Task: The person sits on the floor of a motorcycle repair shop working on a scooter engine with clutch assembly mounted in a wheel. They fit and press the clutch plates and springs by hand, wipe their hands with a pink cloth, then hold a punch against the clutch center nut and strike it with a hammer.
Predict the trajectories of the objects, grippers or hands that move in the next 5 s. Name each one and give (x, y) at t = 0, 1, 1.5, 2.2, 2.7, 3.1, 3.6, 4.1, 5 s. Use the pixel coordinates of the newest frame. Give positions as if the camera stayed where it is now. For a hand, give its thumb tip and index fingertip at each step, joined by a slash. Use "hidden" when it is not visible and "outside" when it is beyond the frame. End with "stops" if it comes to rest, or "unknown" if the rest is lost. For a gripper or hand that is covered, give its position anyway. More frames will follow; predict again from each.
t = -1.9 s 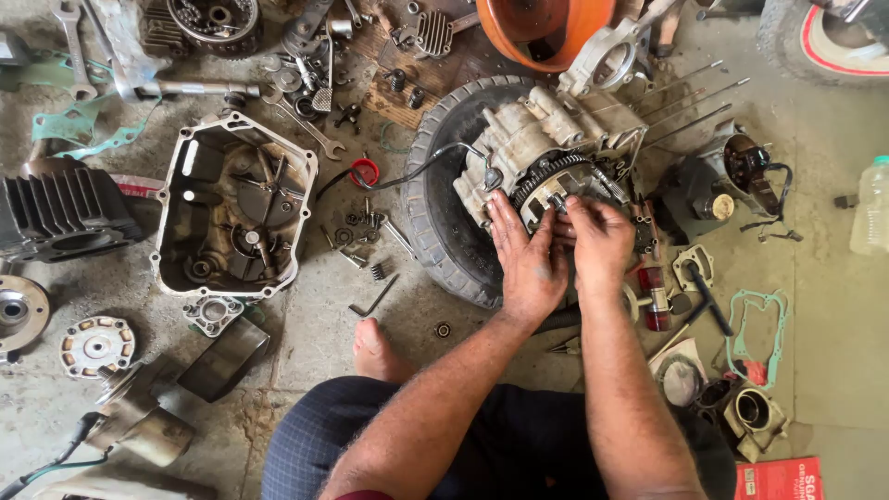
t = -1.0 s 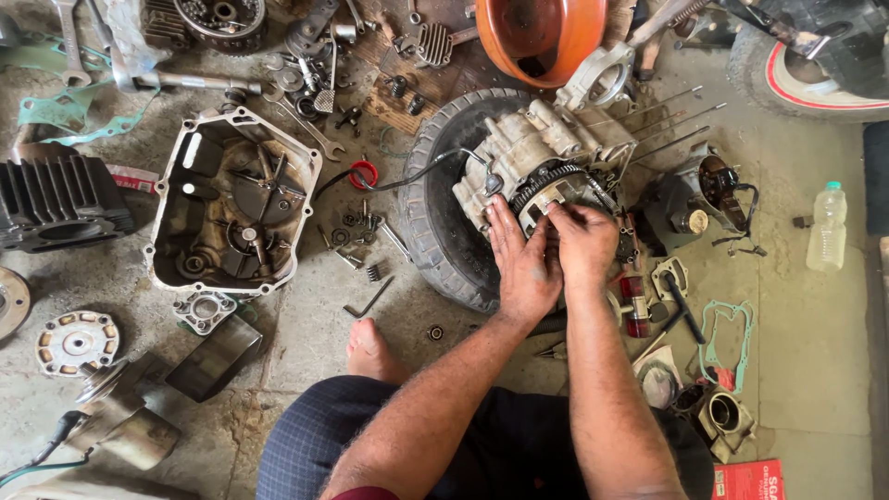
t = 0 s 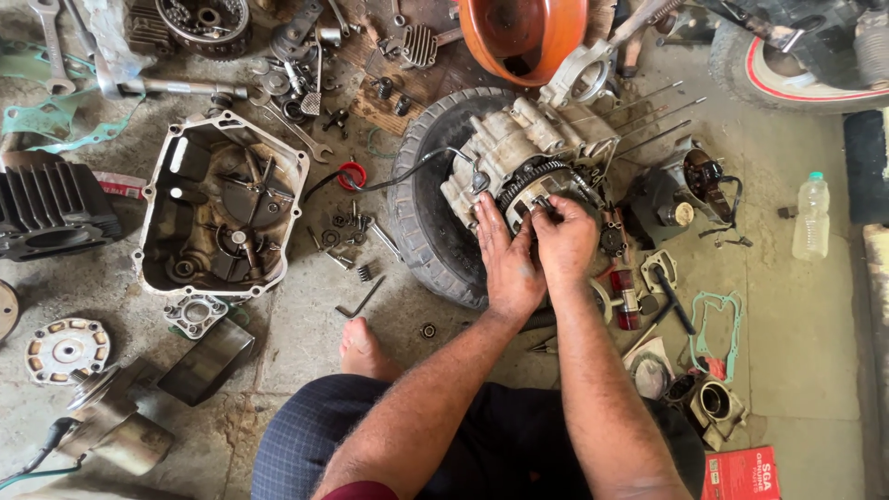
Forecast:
round clutch hub with plate stack: (599, 301) (599, 301) (599, 301) (558, 285) (568, 293) (587, 294) (607, 268) (577, 201) (573, 187)
left hand: (543, 246)/(526, 207) (537, 233)/(532, 211) (524, 217)/(522, 197) (552, 259)/(575, 247) (563, 305)/(580, 287) (561, 322)/(565, 306) (576, 288)/(558, 257) (527, 232)/(514, 195) (522, 223)/(507, 198)
right hand: (537, 208)/(552, 198) (555, 272)/(580, 253) (602, 259)/(599, 255) (567, 297)/(560, 287) (580, 299)/(579, 287) (577, 315)/(577, 304) (587, 299)/(598, 285) (543, 227)/(560, 216) (545, 213)/(556, 203)

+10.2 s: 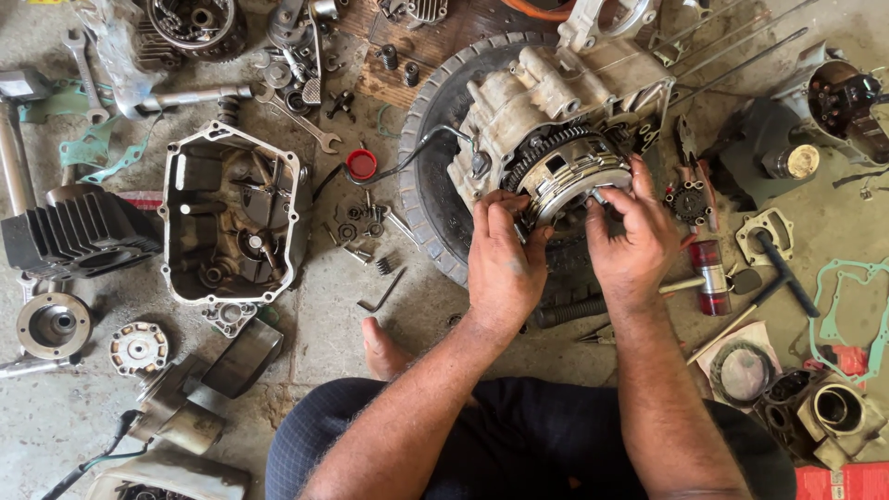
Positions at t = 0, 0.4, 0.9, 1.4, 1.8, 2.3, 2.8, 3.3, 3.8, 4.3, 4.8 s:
left hand: (544, 230)/(517, 204) (546, 229)/(521, 204) (546, 228)/(512, 178) (550, 231)/(520, 179) (546, 232)/(517, 179) (547, 233)/(519, 181) (548, 237)/(519, 183) (556, 228)/(535, 172) stops
right hand: (593, 202)/(609, 190) (549, 235)/(635, 158) (547, 227)/(632, 159) (556, 227)/(631, 160) (554, 230)/(629, 163) (562, 230)/(649, 166) (595, 231)/(605, 166) (579, 225)/(632, 163) (569, 223)/(626, 162) (558, 222)/(630, 163) (566, 221)/(618, 158)

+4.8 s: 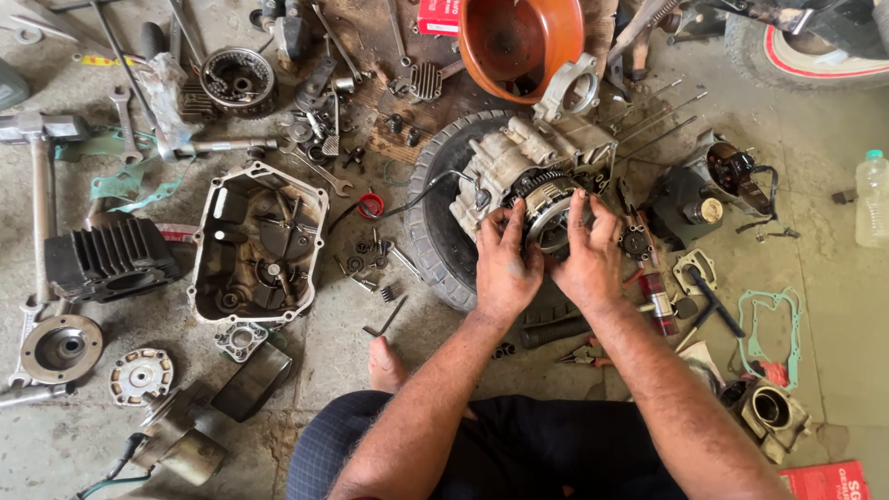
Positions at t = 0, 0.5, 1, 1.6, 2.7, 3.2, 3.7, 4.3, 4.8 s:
round clutch hub with plate stack: (553, 212) (553, 211) (552, 216) (550, 210) (533, 220) (534, 219) (528, 220) (544, 206) (536, 212)
left hand: (533, 252)/(518, 201) (531, 249)/(517, 198) (532, 250)/(518, 199) (526, 248)/(515, 201) (515, 209)/(526, 183) (515, 207)/(528, 183) (516, 206)/(525, 180) (517, 212)/(523, 179) (513, 204)/(523, 180)
right hand: (541, 249)/(578, 190) (538, 247)/(582, 190) (533, 250)/(586, 196) (547, 253)/(573, 187) (512, 250)/(550, 197) (516, 237)/(560, 190) (509, 249)/(539, 197) (511, 261)/(500, 226) (520, 228)/(566, 186)

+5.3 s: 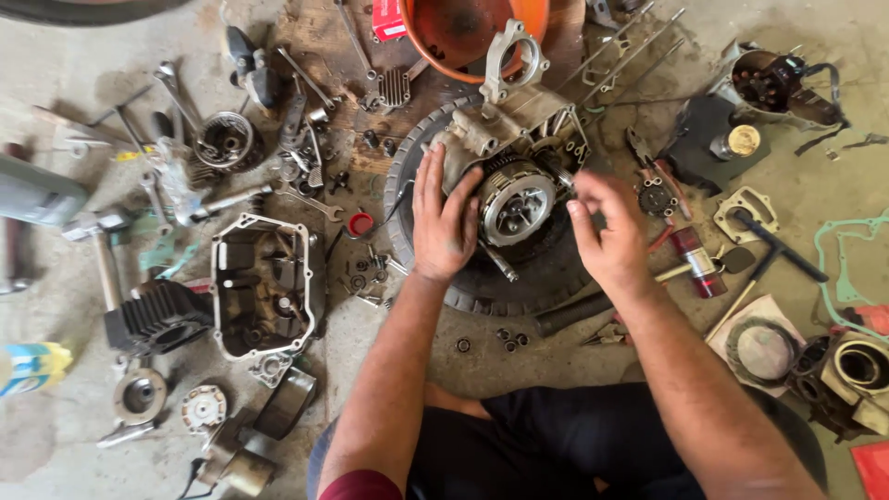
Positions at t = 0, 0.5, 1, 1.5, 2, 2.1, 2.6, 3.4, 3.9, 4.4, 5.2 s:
round clutch hub with plate stack: (517, 206) (539, 187) (531, 183) (528, 189) (530, 191) (527, 194) (528, 199) (539, 204) (544, 197) (535, 201) (536, 194)
left hand: (475, 201)/(481, 173) (523, 213)/(522, 188) (522, 220)/(524, 192) (512, 221)/(523, 196) (515, 229)/(529, 195) (516, 226)/(526, 196) (506, 233)/(515, 206) (514, 233)/(521, 213) (523, 247)/(522, 247) stops
right hand: (576, 202)/(594, 165) (554, 209)/(564, 191) (546, 216)/(563, 200) (544, 216)/(559, 200) (546, 208)/(558, 198) (544, 210)/(556, 201) (545, 217)/(553, 204) (491, 354)/(492, 346) (403, 291)/(399, 277) (402, 286)/(400, 272) (403, 283)/(407, 278)

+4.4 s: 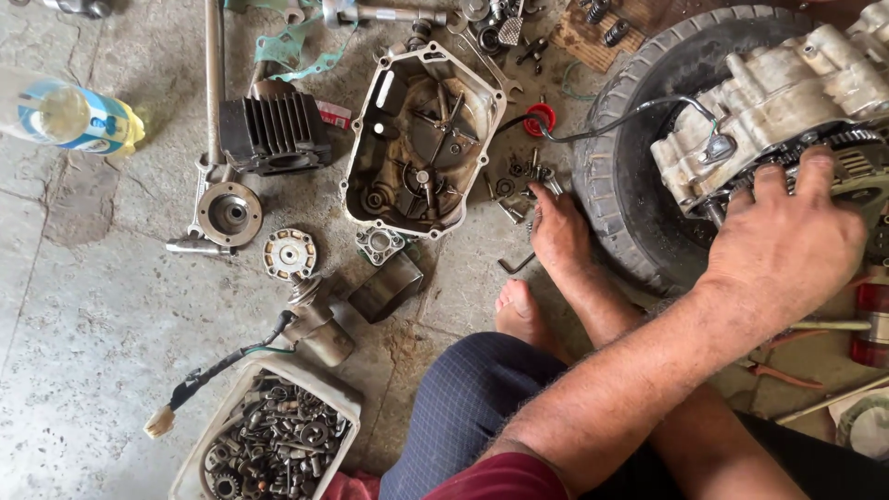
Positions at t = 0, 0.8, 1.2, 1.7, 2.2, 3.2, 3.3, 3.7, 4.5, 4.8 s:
round clutch hub with plate stack: (854, 181) (862, 171) (870, 181) (830, 193) (800, 177) stops
small metal washer: hidden (541, 194) (582, 297) (766, 279) (789, 197) (786, 193) (781, 191) (794, 196) hidden hidden
left hand: (828, 245)/(817, 238) (837, 242)/(828, 235) (818, 241)/(813, 237) (786, 212)/(809, 191) (728, 141)/(733, 125) (728, 135)/(731, 116) (727, 136)/(731, 117) (732, 121)/(732, 99) (479, 155)/(480, 141) (474, 161)/(470, 158)
right hand: (539, 210)/(543, 193) (538, 207)/(545, 201) (577, 274)/(581, 266) (767, 287)/(771, 275) (785, 211)/(803, 199) (772, 203)/(804, 188) (768, 202)/(798, 188) (775, 209)/(801, 205) (848, 215)/(874, 230) (878, 210)/outside

